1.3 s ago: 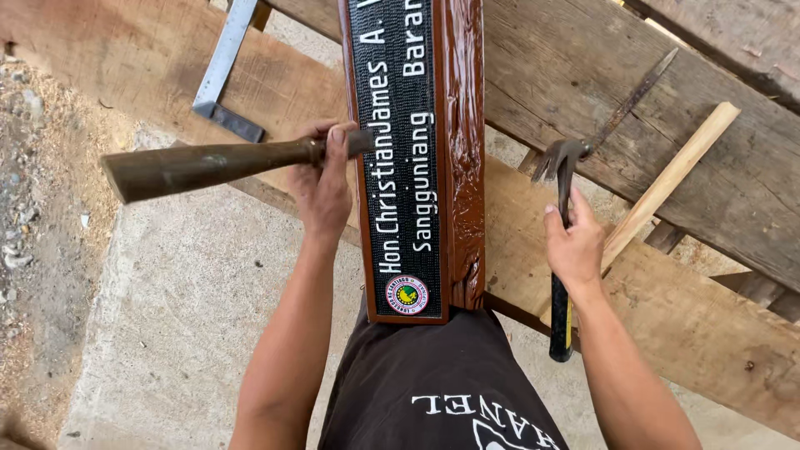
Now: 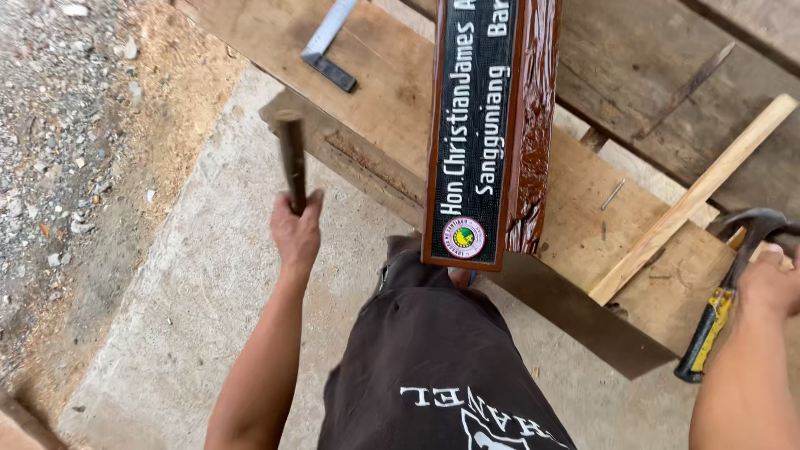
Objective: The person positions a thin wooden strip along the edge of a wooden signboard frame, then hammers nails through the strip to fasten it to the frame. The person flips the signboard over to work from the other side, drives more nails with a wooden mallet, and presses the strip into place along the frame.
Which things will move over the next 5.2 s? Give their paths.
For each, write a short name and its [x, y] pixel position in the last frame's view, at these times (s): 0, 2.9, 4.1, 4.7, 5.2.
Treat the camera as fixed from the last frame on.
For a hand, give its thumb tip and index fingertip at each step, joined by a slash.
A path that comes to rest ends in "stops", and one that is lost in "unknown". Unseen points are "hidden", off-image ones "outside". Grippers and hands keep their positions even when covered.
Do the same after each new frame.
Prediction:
varnished wooden signboard with black name panel: [495, 106] [476, 135] [446, 114] [434, 123] [434, 123]
wooden-handled chisel: [294, 169] hidden outside [212, 203] [330, 224]
claw hammer with yellow and black grip: [731, 285] hidden [693, 292] [702, 335] [733, 306]
right hand: [760, 238]/[775, 227] [565, 312]/[562, 293] [634, 193]/[620, 200] [702, 295]/[720, 307] [713, 288]/[721, 301]

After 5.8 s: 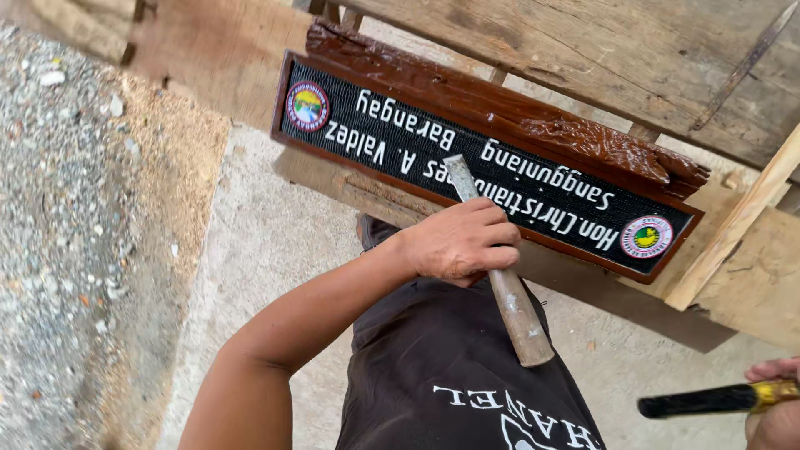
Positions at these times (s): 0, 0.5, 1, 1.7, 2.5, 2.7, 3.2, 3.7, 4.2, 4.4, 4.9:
wooden-handled chisel: [498, 260] [395, 235] [388, 219] [390, 221] [399, 218] [404, 216] [420, 222] [407, 215] [406, 209] stops
claw hammer with yellow and black grip: [750, 397] outside outside outside outside outside outside outside outside outside outside
left hand: [491, 272]/[506, 257] [415, 259]/[401, 229] [419, 238]/[398, 212] [424, 230]/[404, 208] [438, 217]/[412, 204] [443, 214]/[415, 200] [458, 215]/[430, 206] [442, 214]/[413, 201] [444, 201]/[417, 195] [445, 196]/[416, 191] [443, 195]/[412, 186]
right hand: [783, 353]/[750, 365] [467, 417]/[452, 427] [395, 411]/[379, 424] [379, 423]/[385, 414] outside outside outside outside outside outside outside

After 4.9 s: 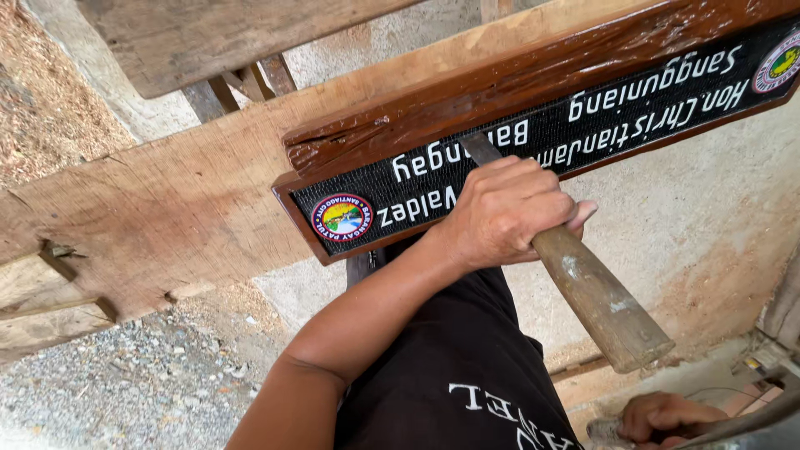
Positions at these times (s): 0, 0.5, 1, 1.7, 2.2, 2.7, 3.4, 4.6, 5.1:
wooden-handled chisel: [560, 250] [551, 252] [550, 248] [554, 249] [546, 244] [535, 229] [279, 282] [368, 247] [446, 203]
claw hammer with yellow and black grip: [700, 431] [719, 419] [730, 425] [724, 399] [649, 365] [631, 322] [656, 272] [682, 214] [690, 223]
left hand: [598, 213]/[547, 222] [586, 218]/[538, 229] [588, 211]/[539, 223] [587, 217]/[539, 225] [582, 208]/[539, 218] [582, 193]/[543, 200] [316, 280]/[300, 284] [392, 262]/[370, 264] [445, 216]/[421, 149]
right hand: [666, 420]/[644, 423] [663, 436]/[632, 427] [633, 442]/[625, 437] outside/[654, 446] [634, 413]/[632, 390] [625, 373]/[634, 365] [634, 259]/[634, 269] [656, 219]/[655, 232] [664, 236]/[663, 250]

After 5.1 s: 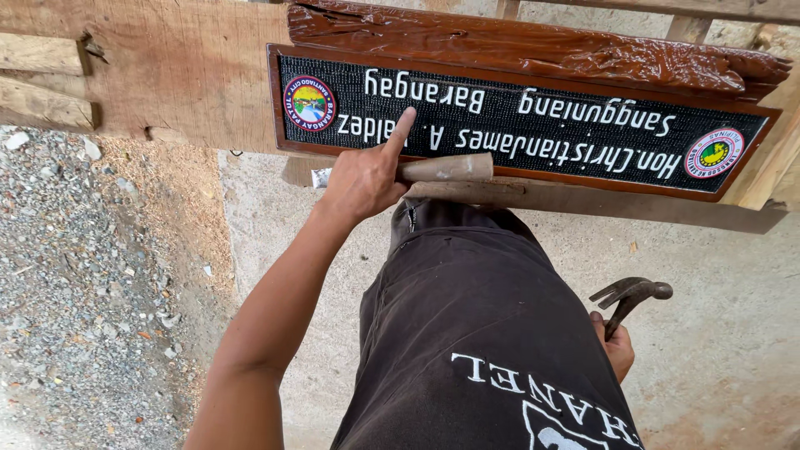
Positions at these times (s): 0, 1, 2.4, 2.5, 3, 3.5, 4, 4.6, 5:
varnished wooden signboard with black name panel: [525, 103] [525, 103] [525, 103] [525, 103] [525, 103] [492, 86] [539, 22] outside outside
wooden-handled chisel: [406, 171] [459, 249] [399, 313] [405, 299] [480, 183] [481, 179] [434, 65] outside outside
claw hammer with yellow and black grip: [621, 310] [741, 236] outside outside outside stops
left hand: [402, 186]/[403, 112] [464, 254]/[444, 251] [414, 287]/[405, 284] [422, 274]/[411, 267] [478, 157]/[462, 148] [481, 148]/[472, 142] [463, 54]/[455, 40] outside outside
right hand: [596, 314]/[592, 330] [708, 248]/[709, 256] outside outside outside [529, 78]/[541, 8] [582, 10]/outside [603, 10]/[639, 2] [597, 7]/[634, 4]

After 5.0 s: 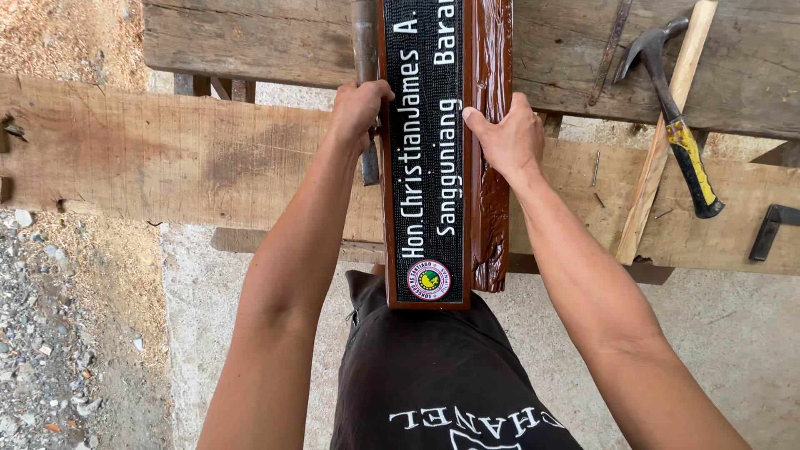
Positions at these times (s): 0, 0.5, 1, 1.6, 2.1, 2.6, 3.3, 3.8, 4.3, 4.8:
varnished wooden signboard with black name panel: [445, 103] [442, 142] stops
wooden-handled chisel: [366, 90] [394, 209] [569, 188] [562, 196] stops
claw hammer with yellow and black grip: [675, 122] [675, 122] [675, 122] [669, 116] [754, 130] [736, 168] stops
thin pale wooden strip: [665, 131] [665, 131] [665, 131] [665, 131] [665, 131] [664, 137] [696, 175] [431, 160] [411, 146] [368, 199]
left hand: [390, 90]/[388, 92] [423, 207]/[432, 195] [317, 316]/[304, 303] [376, 421]/[362, 417] [361, 415]/[348, 409] [366, 388]/[354, 380] [296, 264]/[296, 258] [423, 130]/[420, 93] [364, 64]/[390, 68] unknown
right hand: [466, 112]/[496, 110] [421, 260]/[434, 211] [557, 193]/[574, 181] [658, 171]/[698, 138] [699, 170]/[708, 173] [624, 211]/[649, 202] [628, 245]/[652, 239] [433, 270]/[457, 251] [426, 293]/[450, 254] [401, 326]/[429, 290]

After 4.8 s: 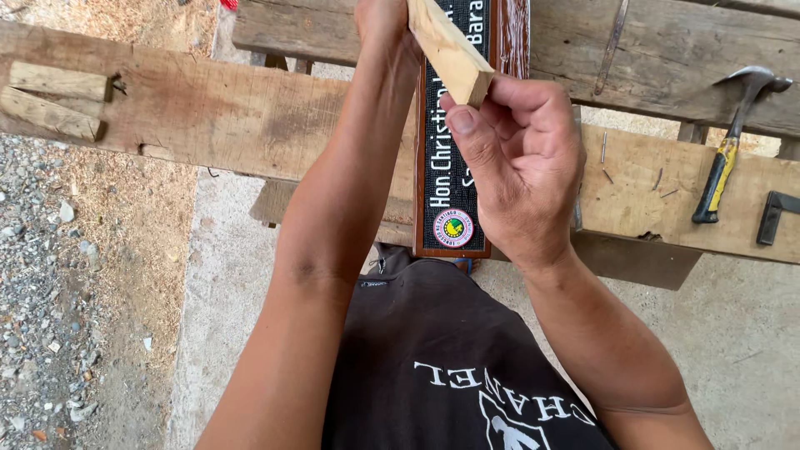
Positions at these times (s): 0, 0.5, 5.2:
thin pale wooden strip: [440, 37] [446, 57] [460, 150]
right hand: [461, 120]/[482, 105] [479, 143]/[505, 109] [448, 229]/[461, 225]

